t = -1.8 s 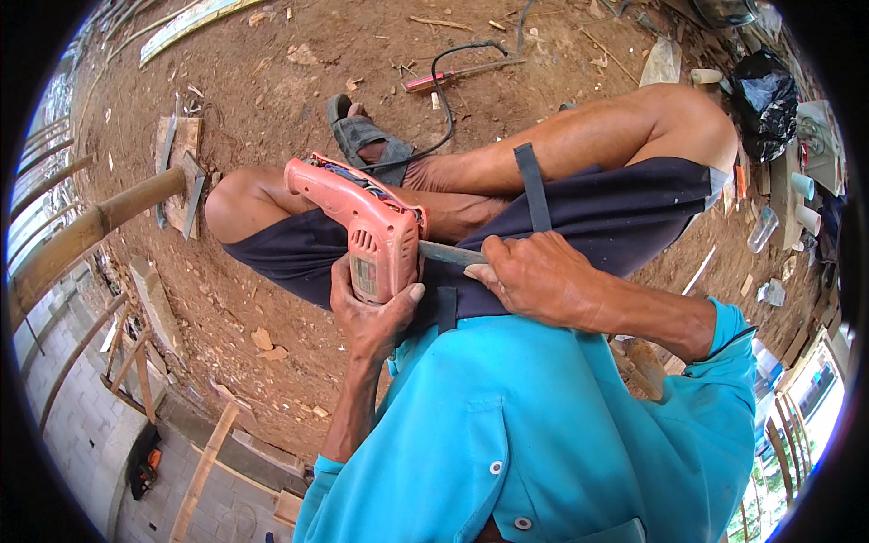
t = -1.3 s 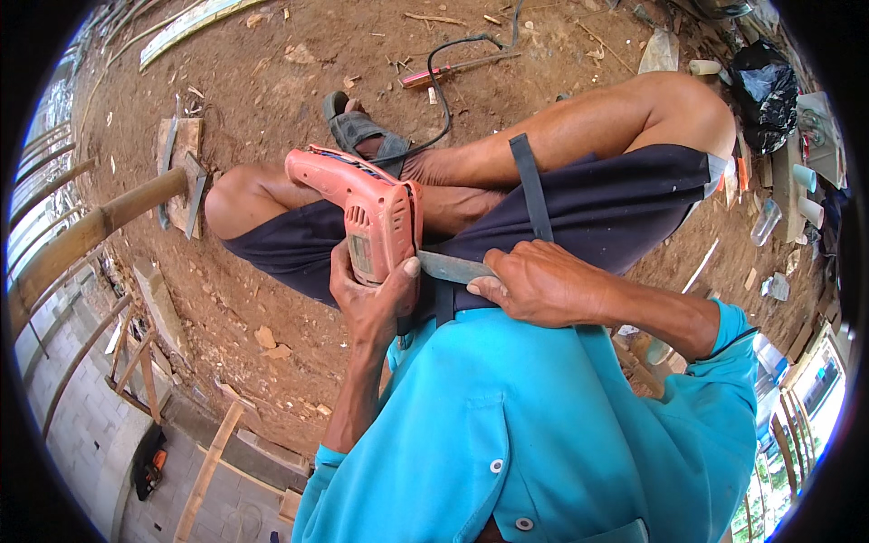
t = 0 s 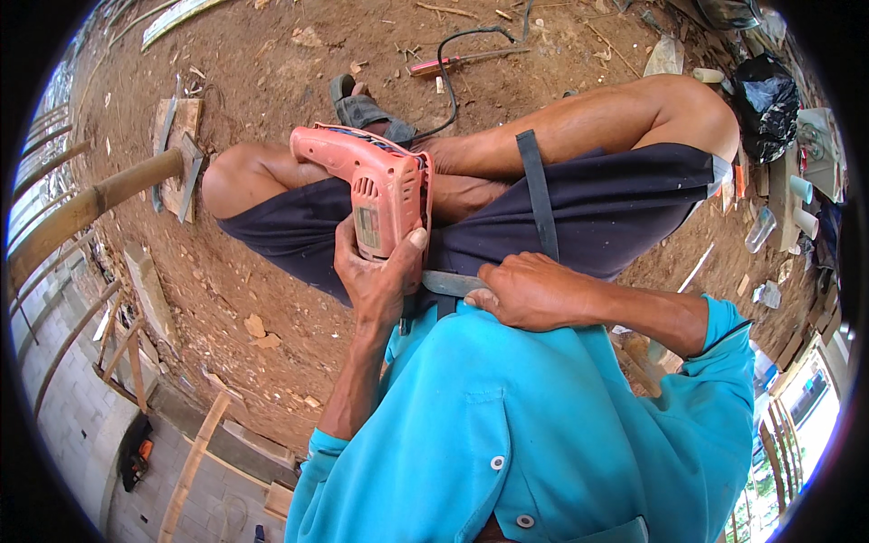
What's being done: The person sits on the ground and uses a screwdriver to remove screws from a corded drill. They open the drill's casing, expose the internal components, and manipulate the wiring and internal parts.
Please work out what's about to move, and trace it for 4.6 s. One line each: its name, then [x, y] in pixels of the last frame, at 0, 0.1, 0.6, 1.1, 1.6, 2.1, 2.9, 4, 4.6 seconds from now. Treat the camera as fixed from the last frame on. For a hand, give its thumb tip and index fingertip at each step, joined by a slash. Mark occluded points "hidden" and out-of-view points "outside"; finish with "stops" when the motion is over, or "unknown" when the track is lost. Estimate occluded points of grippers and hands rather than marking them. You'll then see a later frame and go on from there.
pink drill casing half: [372, 182] [372, 181] [366, 182] [375, 199] [322, 240] [293, 84] outside outside [537, 14]
corded drill body with motor: [422, 187] [422, 187] [423, 185] [435, 193] [429, 205] stops
long metal knife: [456, 285] [457, 284] [459, 286] [534, 252] [708, 279] [648, 249] [648, 249] hidden hidden
left hand: [418, 232]/[375, 208] [418, 230]/[375, 207] [416, 229]/[372, 206] [428, 239]/[377, 219] [371, 298]/[321, 247] [351, 142]/[304, 92] [574, 55]/outside [389, 172]/[371, 156] [387, 170]/[373, 160]
right hand: [466, 304]/[498, 293] [466, 303]/[497, 293] [463, 304]/[491, 303] [538, 271]/[568, 264] [778, 171]/[763, 189] [698, 124]/[702, 141] outside outside outside

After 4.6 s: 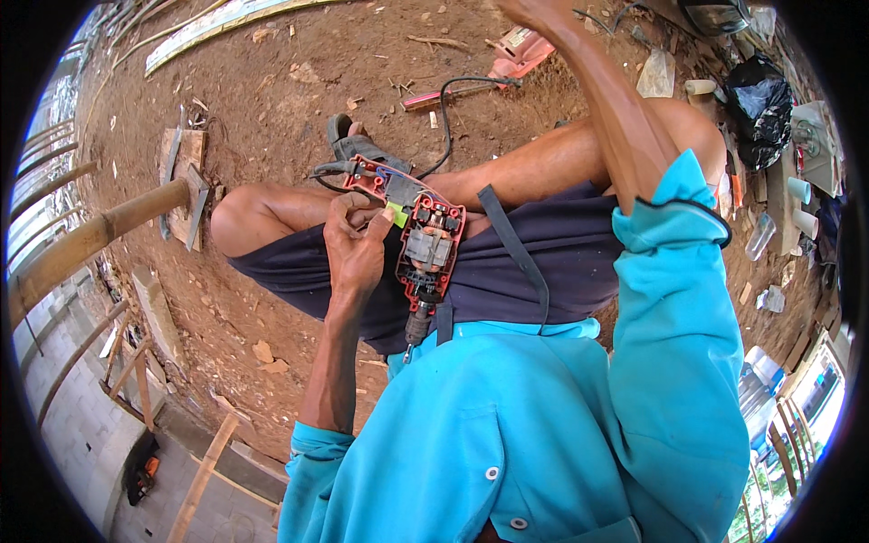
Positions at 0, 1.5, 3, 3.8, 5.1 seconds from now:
corded drill body with motor: [429, 242] [427, 237] [424, 235] [427, 204] [423, 233]
left hand: [384, 209]/[371, 200] [394, 217]/[372, 187] [383, 226]/[369, 202] [371, 193]/[367, 175] [376, 211]/[371, 193]
right hand: [449, 25]/[459, 12] [392, 168]/[398, 187] [396, 172]/[404, 188] [408, 139]/[398, 160] [399, 161]/[402, 177]

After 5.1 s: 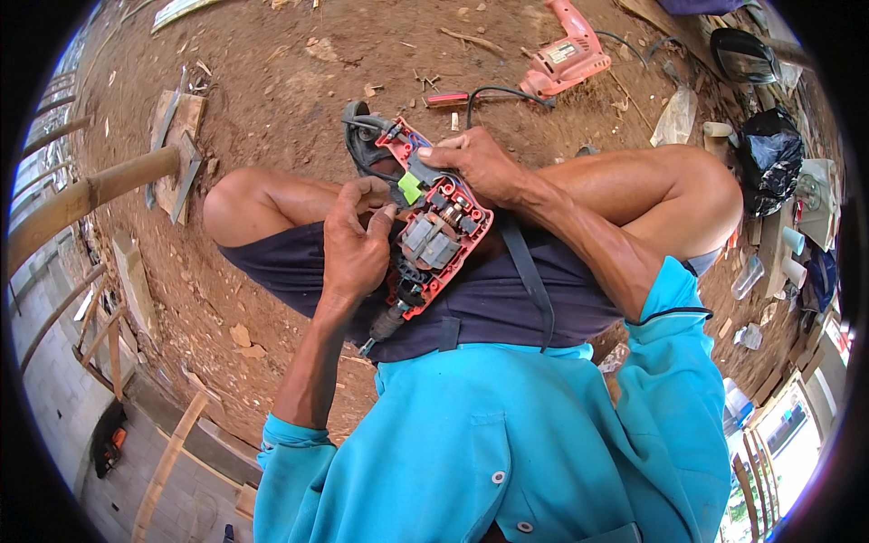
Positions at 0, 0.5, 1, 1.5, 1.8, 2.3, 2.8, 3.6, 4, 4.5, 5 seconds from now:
left hand: [386, 205]/[383, 186] [383, 210]/[383, 185] [392, 209]/[383, 184] [355, 211]/[337, 190] [353, 219]/[334, 204] [343, 213]/[326, 192] [348, 214]/[334, 195] [388, 223]/[378, 201] [385, 217]/[381, 197] [391, 206]/[385, 189] [394, 202]/[380, 189]

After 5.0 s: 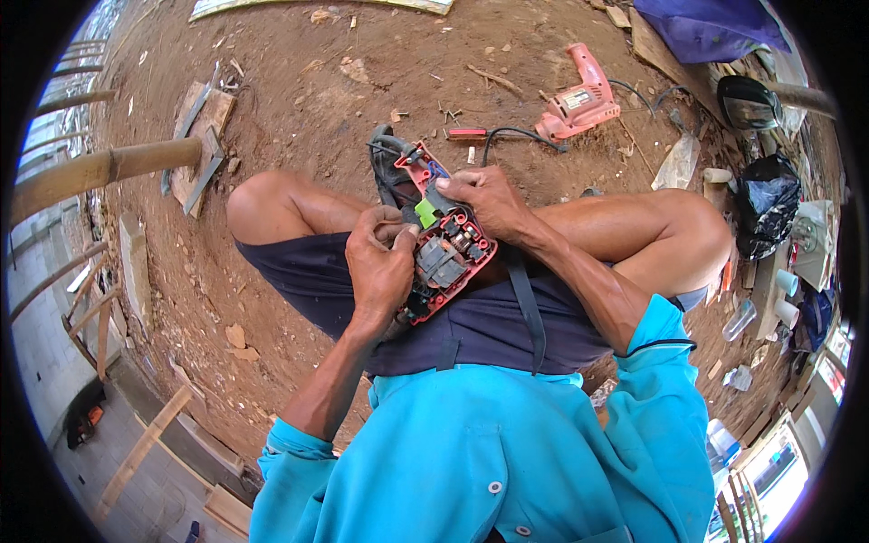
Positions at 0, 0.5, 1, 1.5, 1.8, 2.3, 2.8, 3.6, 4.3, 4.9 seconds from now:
left hand: [409, 228]/[397, 214] [417, 229]/[407, 223] [420, 233]/[409, 217] [419, 229]/[411, 220] [421, 232]/[415, 223] [420, 233]/[414, 221] [424, 229]/[417, 217] [426, 228]/[421, 211] [424, 230]/[417, 216] [426, 229]/[417, 217]
right hand: [437, 185]/[436, 202] [435, 185]/[431, 200] [438, 184]/[435, 200] [442, 181]/[439, 198] [441, 180]/[437, 197] [442, 183]/[440, 198] [445, 178]/[440, 194] stops

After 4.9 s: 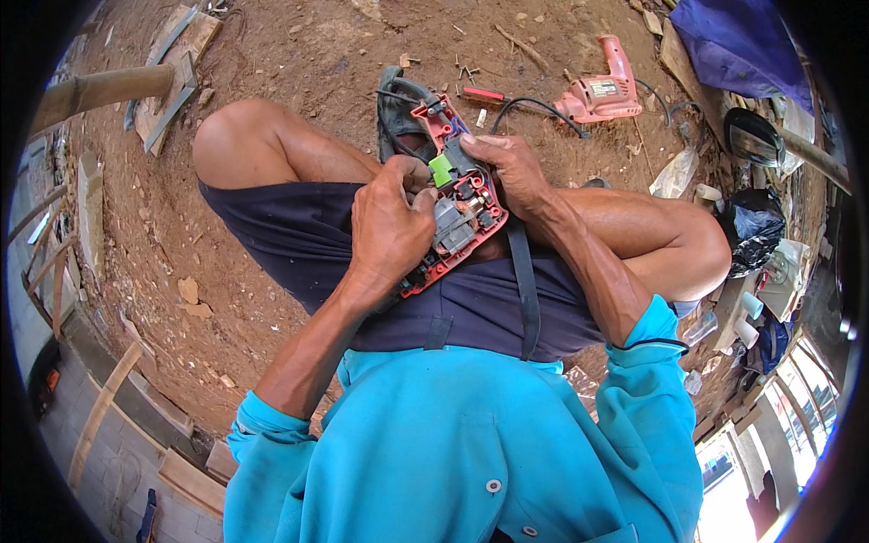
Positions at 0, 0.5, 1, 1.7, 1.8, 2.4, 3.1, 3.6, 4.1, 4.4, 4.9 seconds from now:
left hand: [427, 190]/[419, 176] [427, 190]/[420, 174] [430, 193]/[418, 164] [444, 183]/[427, 164] [445, 180]/[428, 170] [441, 177]/[428, 173] [436, 171]/[429, 176] [445, 178]/[438, 180] [439, 175]/[434, 180] [440, 178]/[432, 178] [429, 155]/[443, 181]
right hand: [463, 137]/[448, 153] [461, 140]/[449, 155] [462, 137]/[448, 155] [474, 145]/[457, 161] [470, 151]/[455, 163] [468, 158]/[456, 148] [466, 170]/[472, 146] [469, 164]/[472, 160] [466, 151]/[475, 160] [468, 149]/[472, 160] [469, 157]/[480, 141]

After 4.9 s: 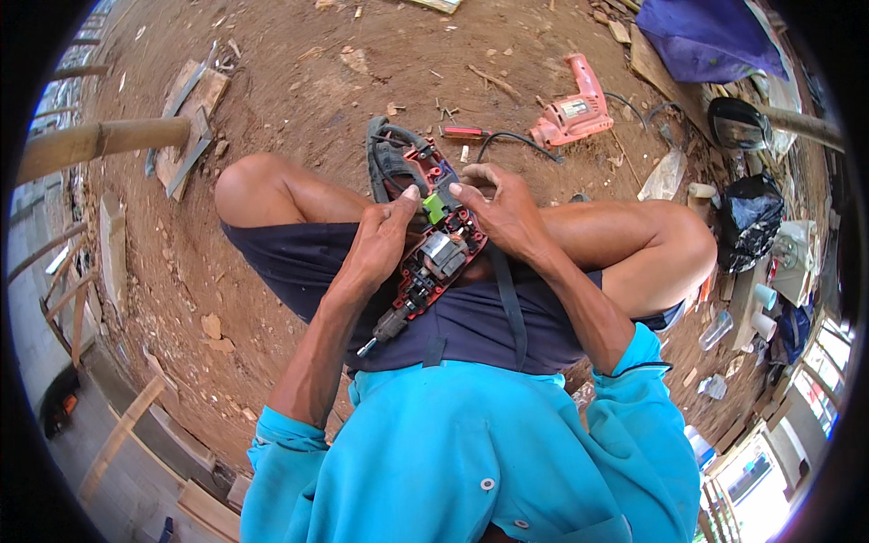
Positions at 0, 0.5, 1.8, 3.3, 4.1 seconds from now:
corded drill body with motor: [441, 250] [443, 248] [435, 226] [423, 186] [426, 192]
left hand: [415, 191]/[433, 214] [405, 179]/[429, 199] [455, 288]/[452, 257] [432, 169]/[438, 167] [441, 177]/[443, 171]
right hand: [452, 190]/[464, 175] [443, 184]/[455, 156] [513, 128]/[477, 137] [466, 220]/[471, 225] [473, 244]/[477, 233]

